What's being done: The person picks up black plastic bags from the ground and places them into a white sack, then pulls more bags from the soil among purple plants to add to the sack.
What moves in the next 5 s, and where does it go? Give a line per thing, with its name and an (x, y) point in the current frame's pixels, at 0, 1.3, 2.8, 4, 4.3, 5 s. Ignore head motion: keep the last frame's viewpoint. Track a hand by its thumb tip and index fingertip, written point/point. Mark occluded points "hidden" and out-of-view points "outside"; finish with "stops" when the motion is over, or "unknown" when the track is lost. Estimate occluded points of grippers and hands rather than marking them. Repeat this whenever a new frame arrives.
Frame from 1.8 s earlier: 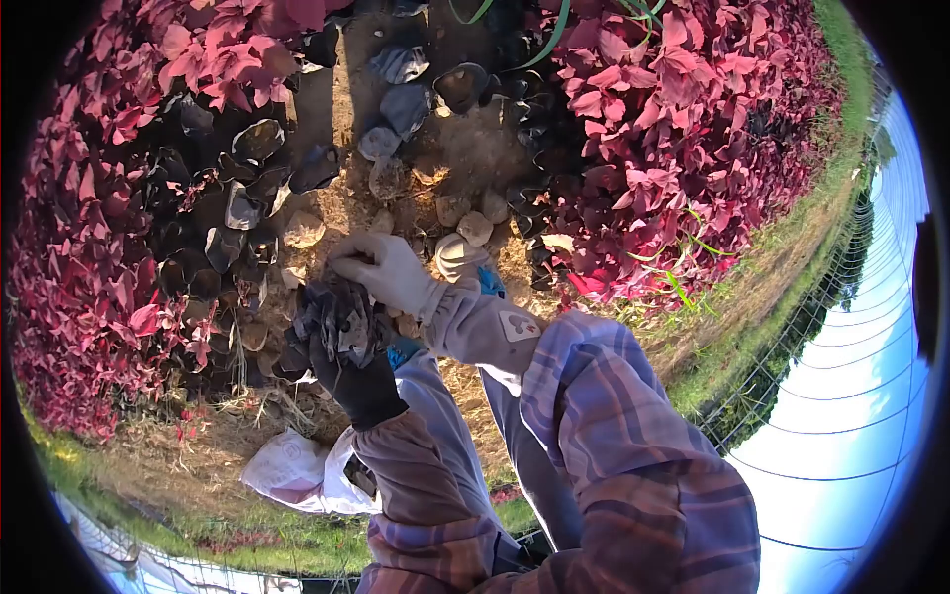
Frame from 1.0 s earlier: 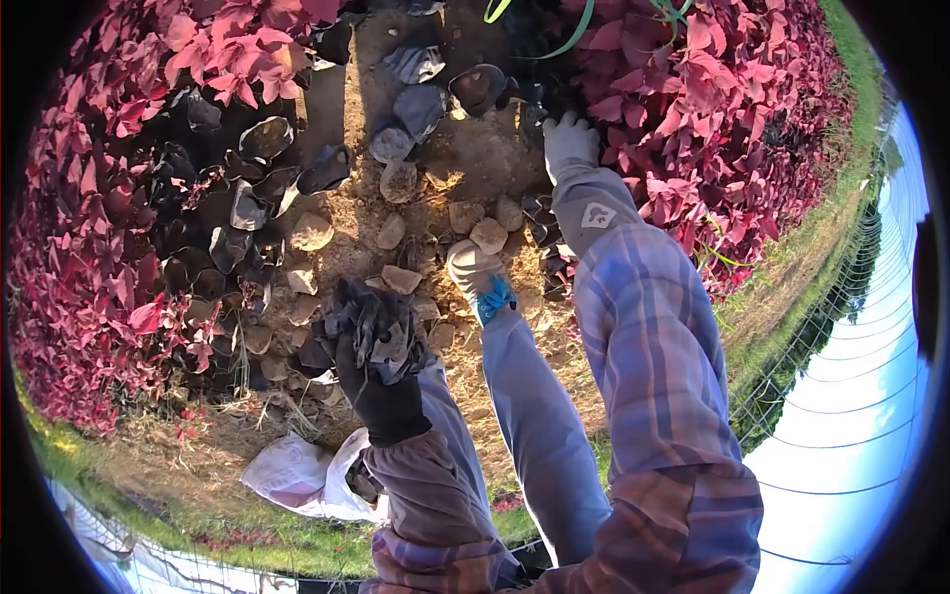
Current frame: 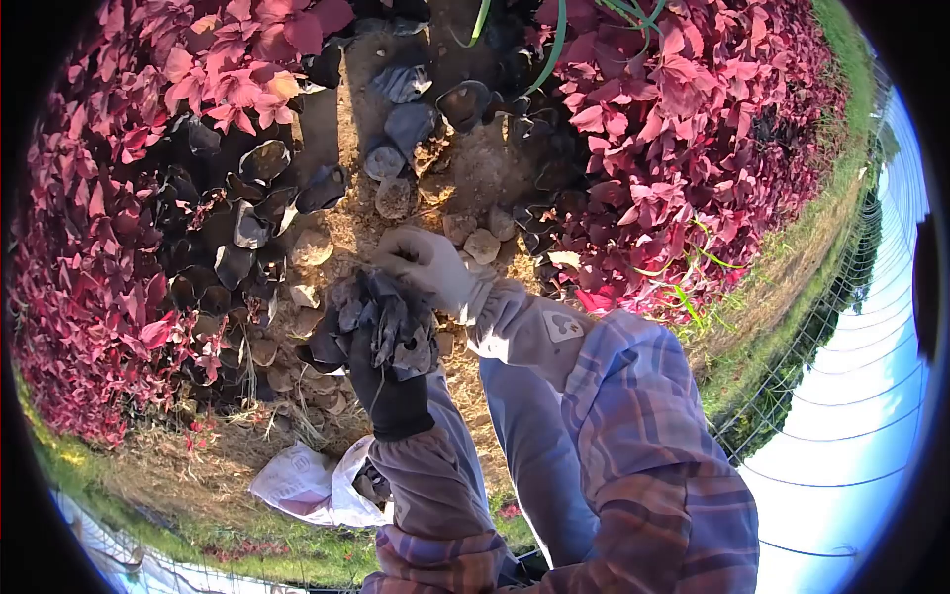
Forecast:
bundle of crumpled black plastic bags: (377, 319) (377, 329) (330, 359) (333, 358) (331, 360) (355, 340)
black plastic nursery bag: (411, 126) (411, 126) (426, 122) hidden hidden (367, 213)
dusty gray-black plastic bag: (383, 163) (383, 163) (383, 163) (363, 171) (374, 166) (349, 186)
left hand: (357, 333)/(364, 302) (356, 335)/(365, 302) (313, 367)/(316, 336) (312, 370)/(317, 339) (312, 369)/(313, 340) (334, 351)/(339, 320)
right hand: (385, 266)/(381, 255) (466, 183)/(476, 168) (436, 170)/(426, 154) (369, 182)/(377, 150) (372, 162)/(396, 153) (371, 189)/(378, 178)

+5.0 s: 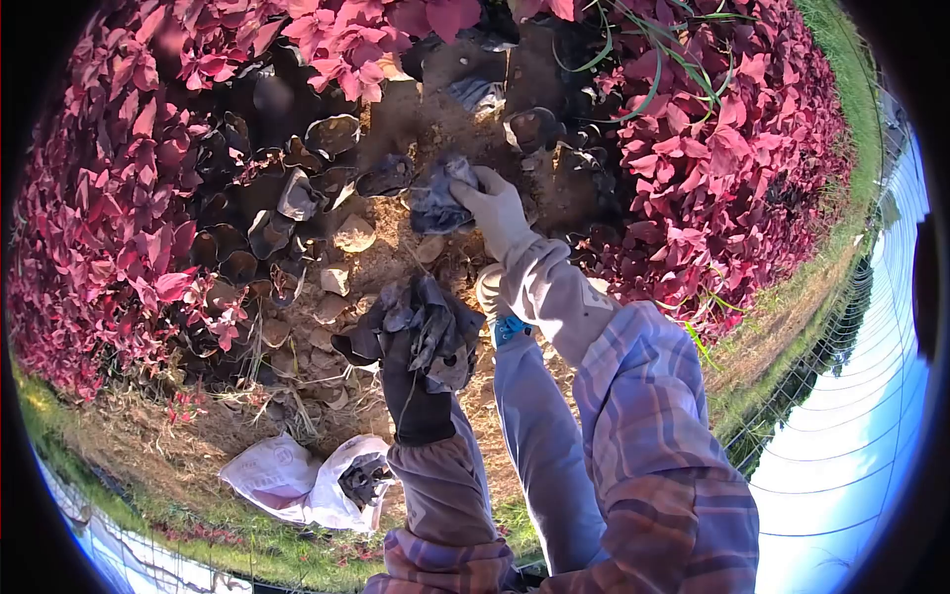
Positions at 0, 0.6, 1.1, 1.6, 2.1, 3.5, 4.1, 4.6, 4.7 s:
bundle of crumpled black plastic bags: (419, 327) (434, 326) (435, 324) (441, 321) (451, 321) stops
black plastic nursery bag: (436, 208) (446, 158) stops
dusty gray-black plastic bag: (453, 175) (435, 97) stops
black plastic nursery bag: (533, 129) (516, 155) (500, 179) (494, 133) stops
black plastic nursery bag: hidden hidden (548, 138) (546, 154) (522, 164) (557, 136) stops
black plastic nursery bag: hidden hidden hidden hidden hidden (563, 175) (537, 172) (550, 193) (541, 192)
left hand: (396, 334)/(402, 305) (408, 325)/(418, 299) (419, 325)/(426, 307) (421, 324)/(426, 304) (428, 320)/(433, 297) (438, 323)/(440, 299) (423, 327)/(430, 303) stops
right hand: (454, 185)/(456, 176) (508, 102)/(518, 97) (496, 165)/(502, 160) (536, 159)/(553, 146) (516, 145)/(515, 147) (503, 209)/(505, 197) (553, 158)/(560, 155) (548, 188)/(551, 170) (545, 195)/(551, 171)

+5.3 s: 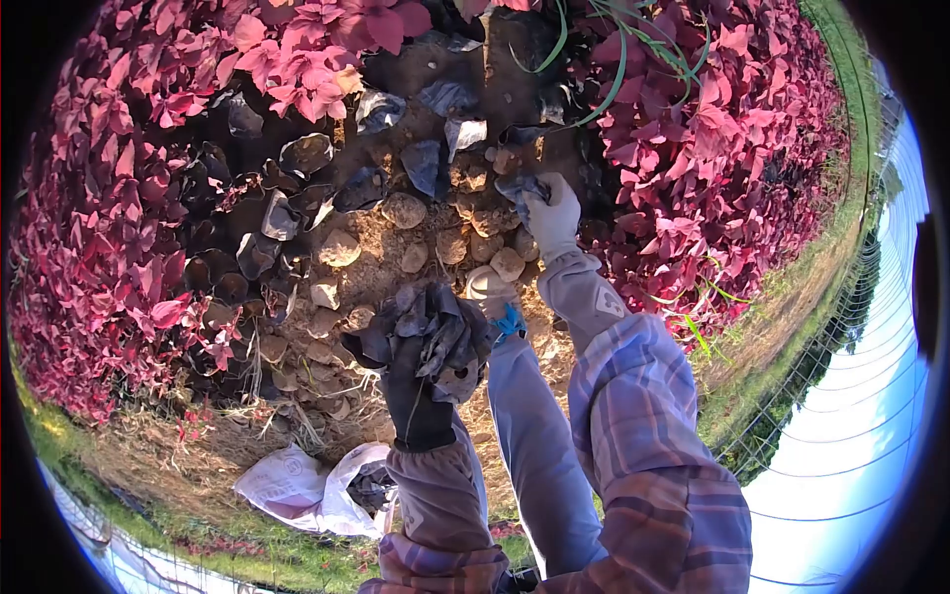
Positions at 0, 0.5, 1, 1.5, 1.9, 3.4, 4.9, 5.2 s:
bundle of crumpled black plastic bags: (427, 336) (416, 334) (399, 342) (389, 345) (395, 343) (385, 337) (347, 378) (345, 374)
black plastic nursery bag: (422, 166) (422, 166) (422, 166) (422, 166) (422, 166) (371, 280) hidden hidden
dusty gray-black plastic bag: (378, 111) (378, 111) (378, 111) (378, 111) (378, 111) (378, 111) (380, 113) (373, 133)
creased black plastic bag: (447, 98) (447, 98) (447, 98) (449, 102) (517, 144) hidden hidden hidden
black plastic nursery bag: (520, 193) (428, 303) hidden hidden hidden hidden hidden hidden
left hand: (410, 335)/(411, 311) (401, 335)/(396, 314) (386, 343)/(385, 321) (374, 345)/(379, 325) (379, 346)/(383, 323) (379, 353)/(379, 328) (321, 384)/(330, 361) (327, 384)/(335, 358)
right hand: (522, 200)/(530, 184) (420, 297)/(401, 284) (458, 131)/(476, 117) (480, 99)/(489, 89) (514, 127)/(523, 110) (395, 277)/(379, 253) (393, 113)/(408, 98) (375, 137)/(380, 125)

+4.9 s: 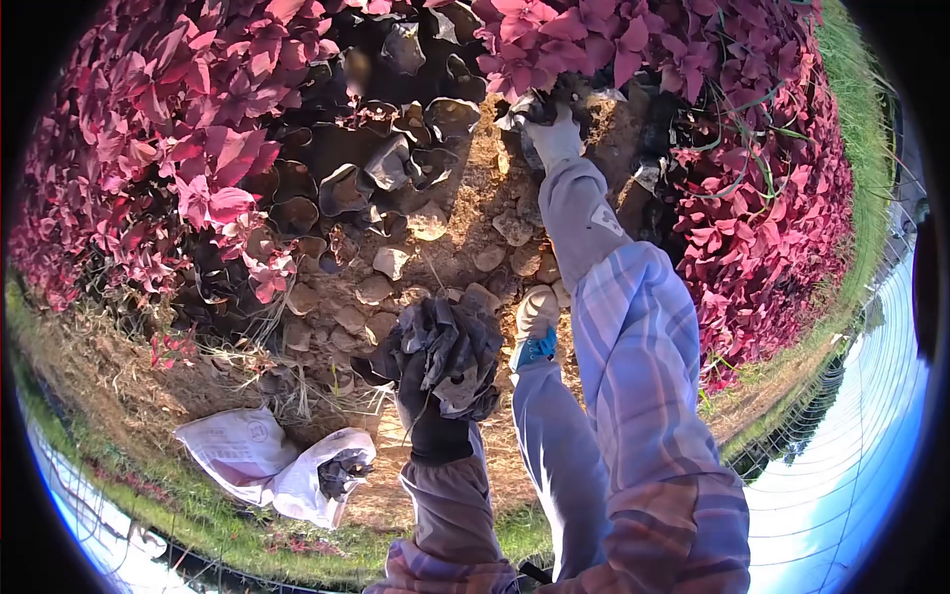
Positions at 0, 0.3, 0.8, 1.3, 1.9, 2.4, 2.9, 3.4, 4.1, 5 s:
bundle of crumpled black plastic bags: (441, 353) (446, 348) (450, 359) (417, 360) (414, 357) (420, 354) (424, 358) (436, 357) (426, 364) (402, 375)
black plastic nursery bag: (451, 119) (451, 119) (451, 119) (409, 163) (452, 178) (493, 194) (477, 170) (449, 216) (442, 228) (463, 238)
left hand: (406, 353)/(425, 331) (421, 354)/(437, 329) (406, 356)/(434, 326) (367, 351)/(397, 331) (370, 356)/(390, 332) (386, 364)/(397, 340) (385, 351)/(401, 336) (393, 361)/(410, 338) (389, 372)/(406, 345) (363, 385)/(376, 356)
right hand: (533, 121)/(549, 115) (526, 136)/(529, 127) (439, 303)/(428, 279) (402, 172)/(415, 139) (415, 215)/(429, 178) (508, 173)/(501, 157) (486, 138)/(494, 126) (444, 186)/(446, 182) (514, 161)/(516, 151) (426, 261)/(448, 237)

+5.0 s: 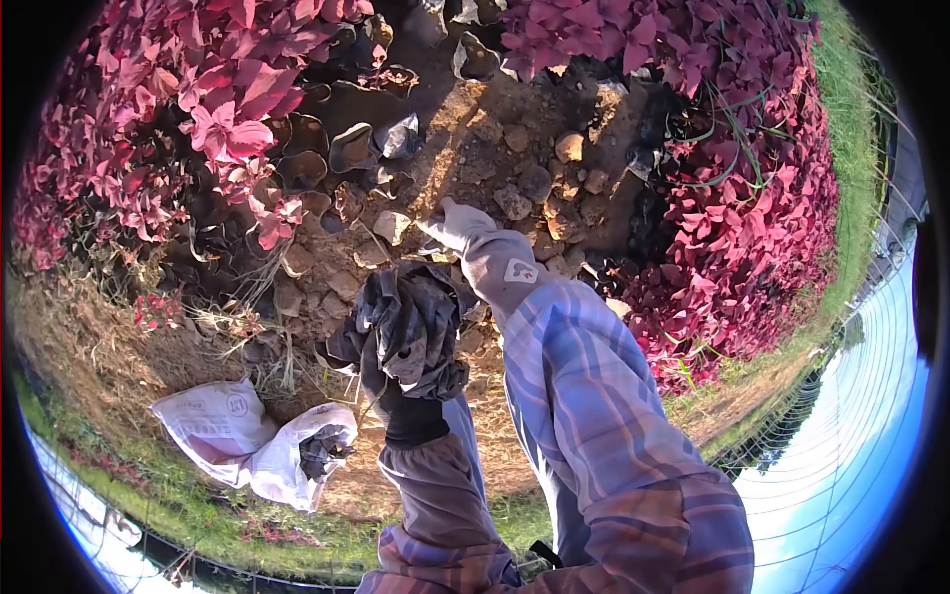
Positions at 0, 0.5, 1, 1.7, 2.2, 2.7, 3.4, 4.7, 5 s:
bundle of crumpled black plastic bags: (407, 327) (405, 335) (404, 351) (413, 376) (346, 470) (328, 455) hidden hidden hidden
white woven sack: (254, 441) (254, 441) (254, 441) (254, 441) (254, 441) (259, 460) (234, 446) hidden hidden
black plastic nursery bag: (468, 204) (479, 210) (517, 188) hidden hidden hidden hidden hidden hidden
crumpled black plastic bag: hidden hidden hidden hidden hidden hidden hidden (562, 122) (515, 161)
left hand: (365, 335)/(381, 306) (367, 345)/(382, 311) (377, 353)/(384, 322) (394, 385)/(384, 368) (354, 441)/(355, 438) (301, 438)/(306, 437) (297, 448)/(297, 446) (455, 229)/(477, 188) (459, 227)/(472, 196)
right hand: (427, 227)/(450, 207) (482, 183)/(483, 184) (542, 173)/(538, 167) (410, 342)/(412, 325) (320, 496)/(319, 467) (305, 442)/(303, 428) (284, 405)/(287, 398) (566, 149)/(567, 140) (633, 168)/(654, 168)

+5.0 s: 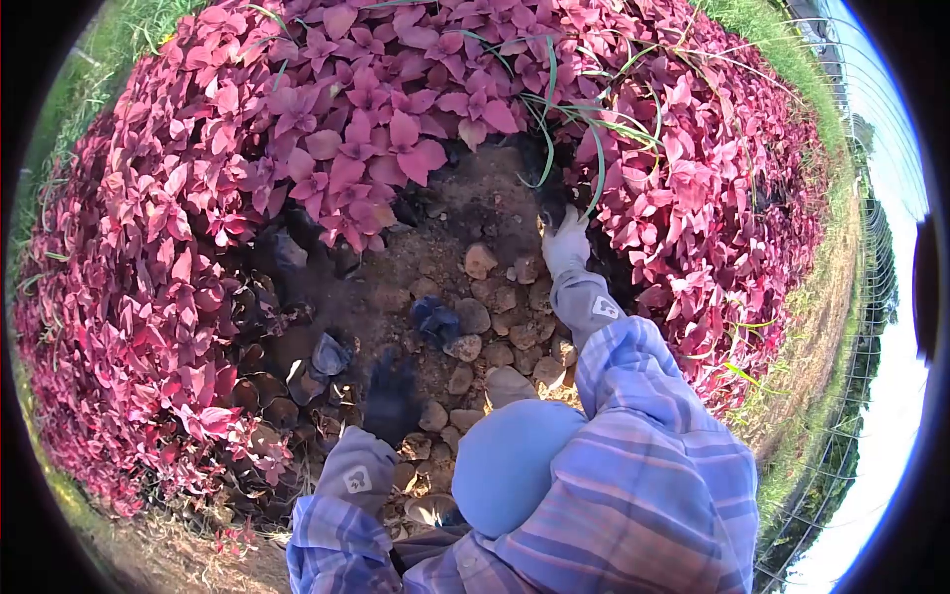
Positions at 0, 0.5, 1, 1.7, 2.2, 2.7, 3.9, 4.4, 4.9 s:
crumpled black plastic bag: (435, 319) (435, 319) (435, 319) (435, 319) (419, 321) (408, 329) (367, 357) (355, 351) (372, 361)
crumpled black plastic bag: (552, 208) (453, 295) (453, 295) (453, 295) (439, 294) (418, 280) (305, 386) (311, 378) hidden
left hand: (420, 398)/(412, 369) (421, 431)/(412, 405) (398, 434)/(386, 408) (401, 421)/(387, 397) (432, 334)/(423, 308) (380, 335)/(379, 321) (335, 350)/(329, 343) (340, 358)/(331, 342) (341, 355)/(333, 344)
right hand: (545, 231)/(564, 213) (432, 246)/(433, 239) (432, 272)/(425, 263) (444, 243)/(451, 233) (448, 294)/(438, 275) (440, 259)/(434, 250) (321, 358)/(314, 338) (343, 286)/(334, 267) (329, 352)/(330, 345)

